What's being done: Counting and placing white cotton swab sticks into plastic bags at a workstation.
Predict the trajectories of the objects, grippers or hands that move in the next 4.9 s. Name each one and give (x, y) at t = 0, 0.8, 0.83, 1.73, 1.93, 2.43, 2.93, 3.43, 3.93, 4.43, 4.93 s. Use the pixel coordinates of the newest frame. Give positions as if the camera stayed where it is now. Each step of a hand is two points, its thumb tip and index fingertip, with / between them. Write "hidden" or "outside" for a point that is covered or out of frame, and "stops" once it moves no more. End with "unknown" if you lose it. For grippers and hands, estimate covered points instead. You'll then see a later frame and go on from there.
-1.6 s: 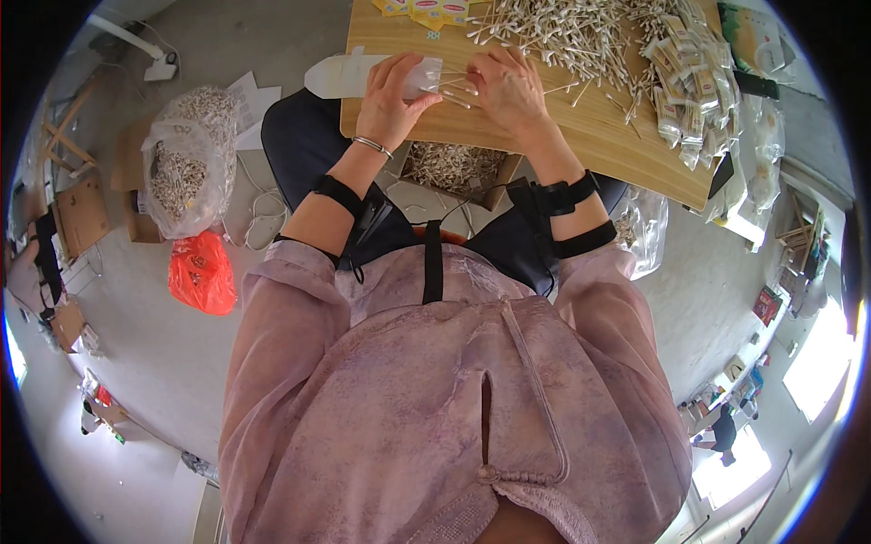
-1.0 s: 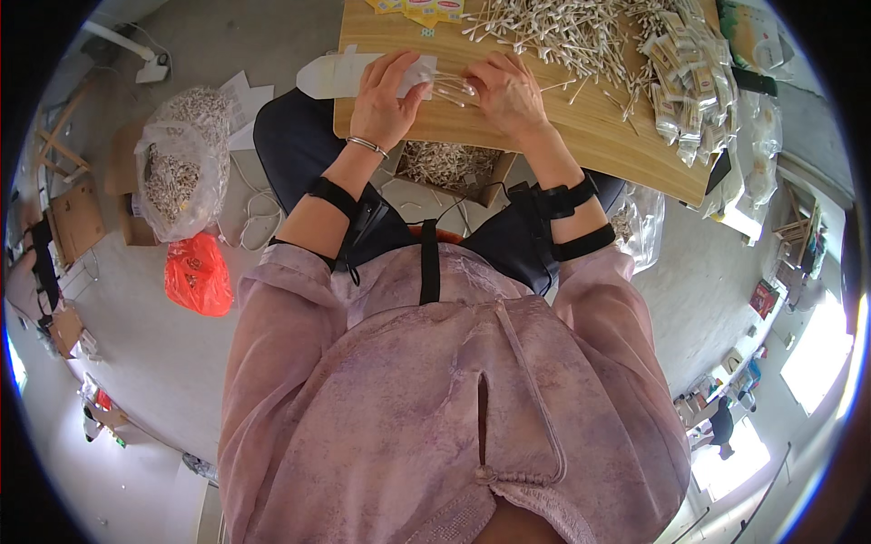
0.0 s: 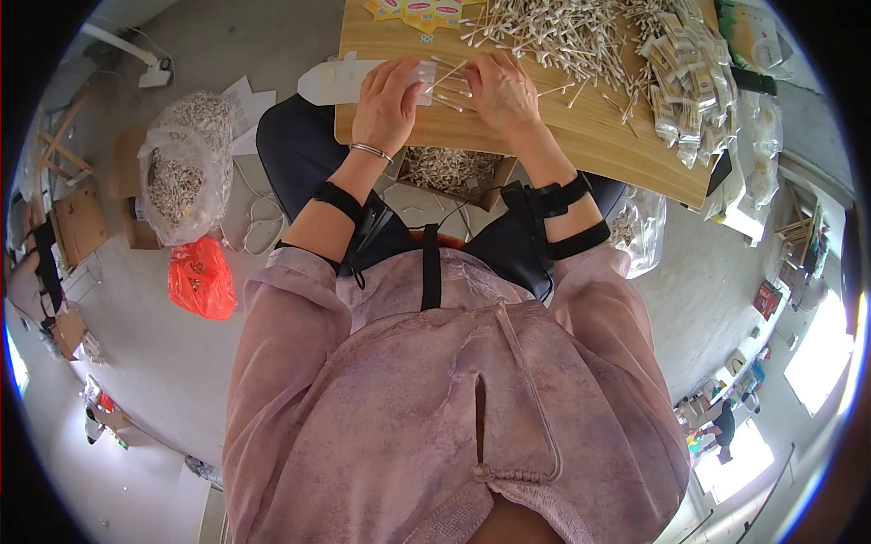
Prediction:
single white cotton swab: hidden hidden hidden hidden hidden hidden hidden hidden (520, 96) (515, 87) (467, 64)
left hand: (421, 85)/(417, 63) (425, 89)/(416, 55) (430, 92)/(419, 55) (437, 103)/(432, 69) (437, 103)/(432, 69) (439, 101)/(434, 68) (428, 99)/(424, 73) (429, 102)/(424, 82) stops
right hand: (467, 79)/(469, 71) (466, 73)/(458, 63) (464, 75)/(455, 65) (474, 96)/(476, 85) (462, 97)/(468, 91) (480, 94)/(478, 84) (506, 119)/(506, 110) (496, 93)/(499, 90) (478, 154)/(476, 149) (514, 86)/(513, 71) (469, 69)/(473, 63)

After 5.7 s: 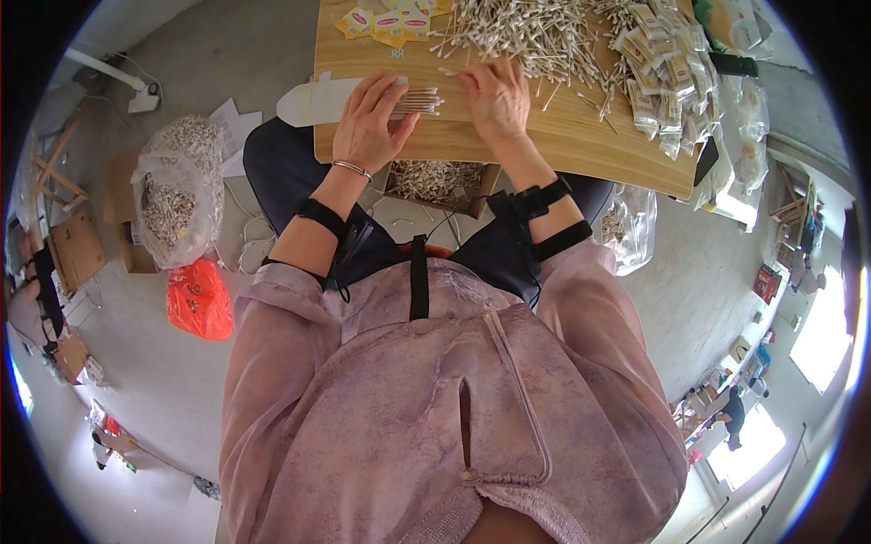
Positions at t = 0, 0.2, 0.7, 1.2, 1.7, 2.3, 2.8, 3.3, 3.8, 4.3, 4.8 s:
single white cotton swab: hidden (461, 77) (454, 81) (466, 123) hidden hidden hidden hidden hidden hidden hidden
left hand: (412, 114)/(404, 87) (412, 114)/(404, 87) (409, 114)/(402, 85) (411, 113)/(404, 86) (413, 114)/(405, 88) (412, 114)/(404, 89) (413, 115)/(405, 88) (415, 108)/(396, 63) (414, 115)/(407, 76) stops
right hand: (465, 80)/(469, 72) (480, 81)/(483, 73) (488, 85)/(489, 73) (482, 134)/(487, 128) (457, 76)/(479, 76) (486, 58)/(490, 41) (431, 78)/(432, 71) (465, 137)/(466, 133) (464, 54)/(465, 45) (465, 85)/(465, 75) (451, 80)/(448, 71)

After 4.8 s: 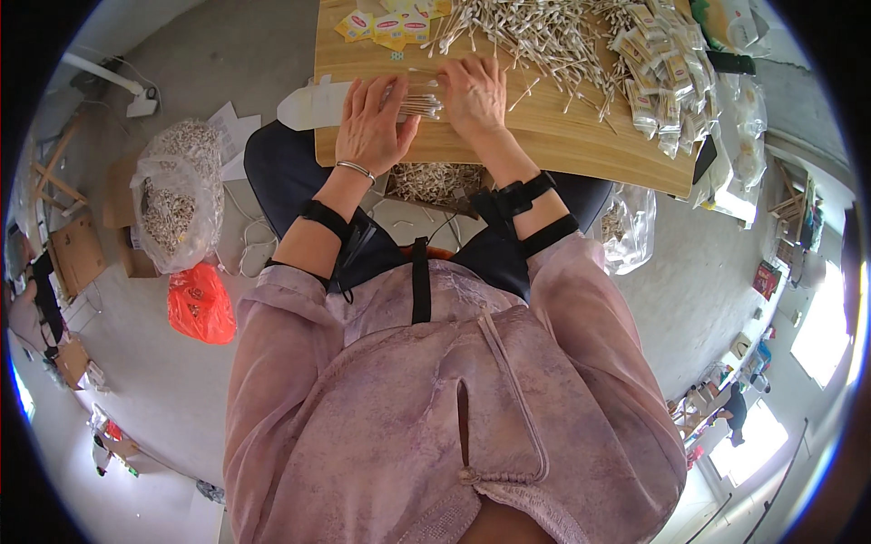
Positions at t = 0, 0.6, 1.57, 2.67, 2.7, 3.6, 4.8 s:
bunch of white cotton swabs: (418, 105) (410, 101) (402, 97) (401, 98) (403, 98) (400, 101) (392, 102)
left hand: (414, 116)/(407, 76) (415, 114)/(399, 73) (385, 111)/(377, 76) (362, 104)/(368, 70) (362, 103)/(367, 69) (373, 90)/(376, 64) (364, 93)/(373, 66)
right hand: (450, 82)/(447, 73) (422, 125)/(421, 91) (403, 135)/(417, 85) (411, 132)/(427, 74) (414, 128)/(431, 69) (420, 87)/(420, 61) (405, 87)/(402, 71)

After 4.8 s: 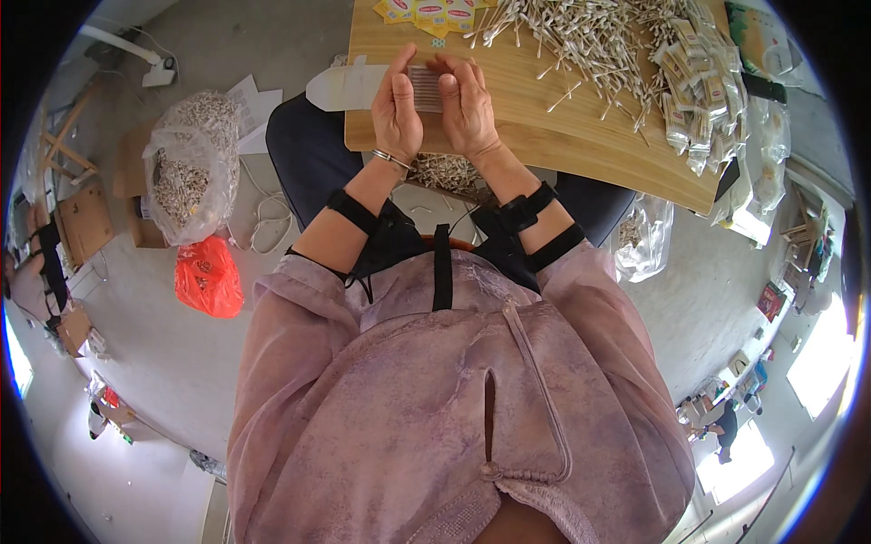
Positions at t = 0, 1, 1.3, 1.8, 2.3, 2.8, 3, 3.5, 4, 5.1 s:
single white cotton swab: hidden (549, 75) (554, 72) (544, 73) (491, 49) (423, 56) (422, 53) hidden hidden hidden
single white cotton swab: hidden hidden hidden hidden hidden hidden hidden (497, 43) (504, 61) hidden
right hand: (443, 76)/(440, 59) (547, 96)/(555, 98) (553, 78)/(564, 78) (548, 70)/(542, 71) (500, 65)/(502, 55) (459, 63)/(456, 58) (446, 56)/(444, 50) (494, 48)/(496, 46) (518, 68)/(520, 58) (450, 60)/(446, 42)

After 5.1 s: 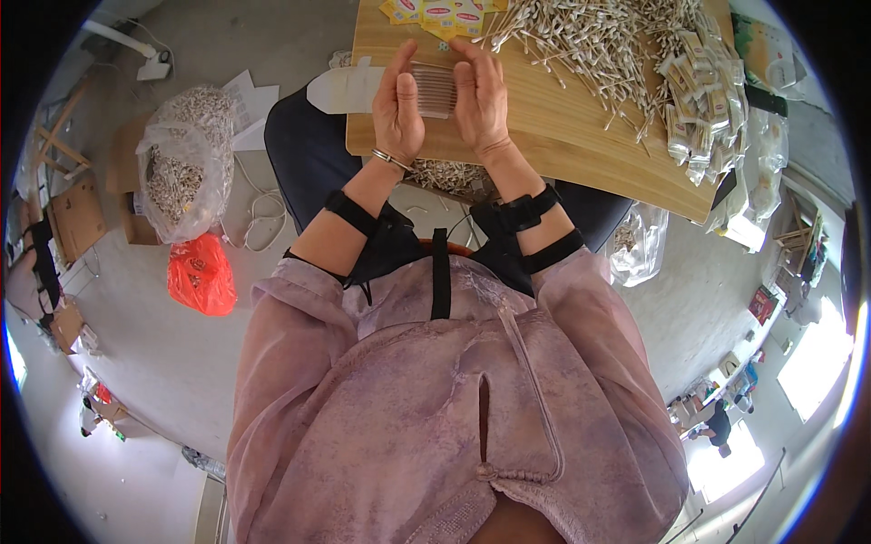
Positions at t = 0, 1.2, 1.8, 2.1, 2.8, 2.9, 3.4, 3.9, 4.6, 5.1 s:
left hand: (406, 77)/(410, 45) (391, 66)/(415, 42) (443, 137)/(438, 103) (447, 137)/(434, 101) (456, 128)/(435, 90) (455, 127)/(435, 90) (449, 115)/(434, 80) (434, 107)/(435, 74) (439, 100)/(436, 62) (426, 83)/(412, 45)
right hand: (460, 63)/(455, 44) (423, 123)/(454, 67) (432, 114)/(453, 58) stops

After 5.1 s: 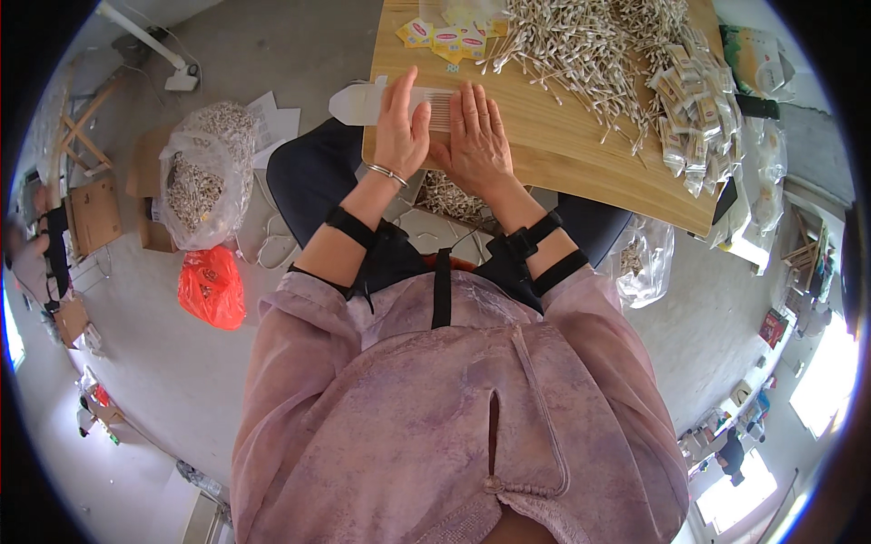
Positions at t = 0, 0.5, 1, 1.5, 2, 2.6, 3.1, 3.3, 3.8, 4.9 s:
small clear plastic bag: hidden hidden hidden hidden hidden (471, 4) (456, 11) (461, 14) (473, 12) (337, 63)
left hand: (434, 105)/(421, 70) (411, 101)/(417, 73) (417, 100)/(426, 77) (419, 108)/(408, 73) (404, 112)/(407, 82) (377, 104)/(370, 78) (436, 151)/(427, 88) (440, 147)/(431, 80) (448, 103)/(424, 67) (359, 79)/(334, 72)
right hand: (432, 143)/(458, 94) (420, 149)/(450, 101) (417, 147)/(449, 101) (416, 149)/(446, 102) (412, 151)/(442, 102) (433, 127)/(451, 84) (473, 9)/outside (476, 13)/outside (470, 5)/(476, 0) (385, 59)/(390, 68)

